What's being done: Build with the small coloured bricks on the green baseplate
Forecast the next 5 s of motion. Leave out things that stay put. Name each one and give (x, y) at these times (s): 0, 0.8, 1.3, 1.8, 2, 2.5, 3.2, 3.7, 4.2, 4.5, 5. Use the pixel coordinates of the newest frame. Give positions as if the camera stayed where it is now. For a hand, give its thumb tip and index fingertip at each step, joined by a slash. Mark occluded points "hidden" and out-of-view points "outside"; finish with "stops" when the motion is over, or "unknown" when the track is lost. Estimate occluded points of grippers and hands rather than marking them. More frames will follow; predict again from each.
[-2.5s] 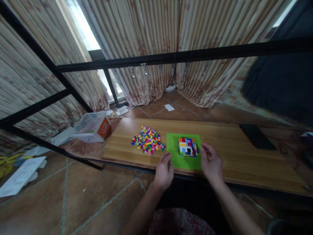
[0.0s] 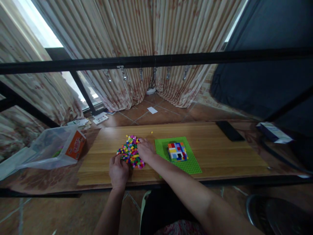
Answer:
small yellow brick: (152, 133) (152, 133) (152, 133) (152, 133) (152, 133) (152, 133) (152, 133) (150, 132) (174, 148) (171, 159) (172, 158)
right hand: (141, 147)/(138, 148) (173, 159)/(169, 159) (178, 160)/(174, 157) (176, 158)/(173, 159) (175, 159)/(174, 163) (175, 159)/(173, 165) (166, 134)/(163, 134) (153, 133)/(151, 135) (176, 148)/(174, 150) (174, 159)/(172, 160) (174, 156)/(173, 158)

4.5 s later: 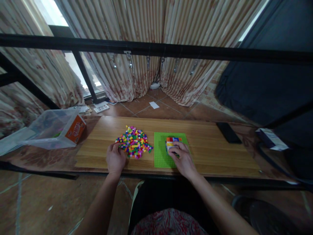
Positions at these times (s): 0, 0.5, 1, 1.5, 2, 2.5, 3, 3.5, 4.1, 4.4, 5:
small white brick: hidden hidden hidden hidden hidden hidden hidden hidden (153, 181) (165, 189) (180, 156)
left hand: (120, 149)/(122, 144) (120, 149)/(122, 144) (120, 149)/(121, 144) (119, 148)/(121, 144) (119, 150)/(122, 145) (120, 150)/(123, 145) (120, 150)/(123, 146) (119, 150)/(121, 145) (155, 183)/(155, 187) (163, 188)/(160, 196) (173, 203)/(172, 206)
right hand: (170, 153)/(168, 153) (171, 150)/(170, 152) (173, 149)/(172, 150) (167, 176)/(162, 176) (153, 160)/(149, 159) (143, 142)/(140, 142) (136, 142)/(136, 143) (137, 140)/(137, 142) (151, 184)/(151, 186) (165, 191)/(163, 188) (181, 158)/(179, 158)

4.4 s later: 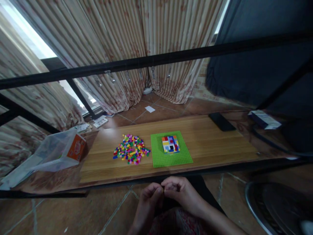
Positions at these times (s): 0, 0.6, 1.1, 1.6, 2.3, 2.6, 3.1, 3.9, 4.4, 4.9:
small white brick: (164, 188) (175, 154) (169, 151) (167, 149) (167, 149) (167, 149) hidden hidden hidden hidden
small pale yellow brick: hidden hidden hidden hidden hidden hidden (161, 156) (162, 159) (173, 153) (175, 150)
left hand: (161, 187)/(161, 196) (176, 201)/(176, 205) (174, 199)/(176, 203) (163, 173)/(164, 174) (167, 161)/(168, 163) (167, 161)/(168, 162) (160, 154)/(162, 156) (161, 155)/(165, 158) (161, 156)/(163, 163) (161, 156)/(162, 163)
right hand: (163, 189)/(162, 188) (176, 156)/(175, 156) (169, 151)/(169, 151) (169, 150)/(168, 149) (169, 149)/(168, 149) (170, 150)/(167, 150) (171, 155)/(168, 151) (163, 161)/(162, 162) (173, 154)/(173, 154) (175, 151)/(173, 150)

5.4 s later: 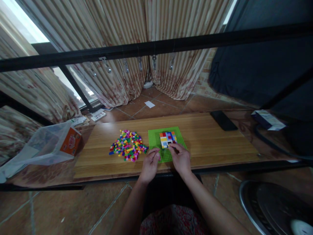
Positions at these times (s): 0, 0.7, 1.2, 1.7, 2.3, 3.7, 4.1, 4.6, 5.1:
left hand: (159, 154)/(160, 161) (159, 154)/(160, 161) (159, 154)/(161, 161) (159, 154)/(161, 161) (158, 154)/(161, 159) (111, 156)/(112, 153) stops
right hand: (170, 147)/(168, 146) (168, 146)/(168, 147) (173, 144)/(172, 145) (169, 143)/(174, 143) (179, 142)/(179, 145) (170, 156)/(168, 153) (133, 142)/(134, 144) (130, 143)/(131, 145) (171, 158)/(169, 156)

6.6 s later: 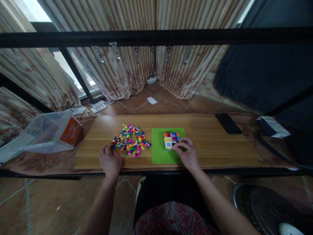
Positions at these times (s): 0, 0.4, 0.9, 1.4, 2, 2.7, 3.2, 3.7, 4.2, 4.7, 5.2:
right hand: (174, 146)/(174, 147) (173, 146)/(173, 147) (173, 149)/(172, 147) (175, 151)/(173, 148) (174, 147)/(173, 147) (174, 146)/(173, 147) (181, 142)/(180, 142) (142, 137)/(139, 139) (137, 133)/(137, 136) (137, 133)/(136, 136) (162, 158)/(161, 159)

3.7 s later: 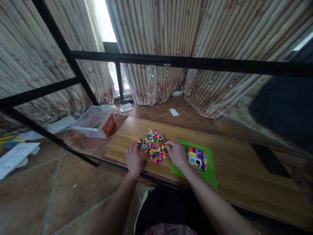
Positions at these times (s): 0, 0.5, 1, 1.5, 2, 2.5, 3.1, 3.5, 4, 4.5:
small white brick: hidden hidden hidden (185, 170) (201, 165) (199, 163) (200, 161) (200, 161) hidden hidden
right hand: (167, 145)/(164, 145) (161, 139)/(160, 142) (162, 140)/(160, 142) (186, 172)/(184, 172) (203, 167)/(198, 166) (200, 164)/(198, 164) (203, 161)/(206, 161) (200, 161)/(205, 161) (218, 163)/(215, 164) (175, 155)/(171, 154)

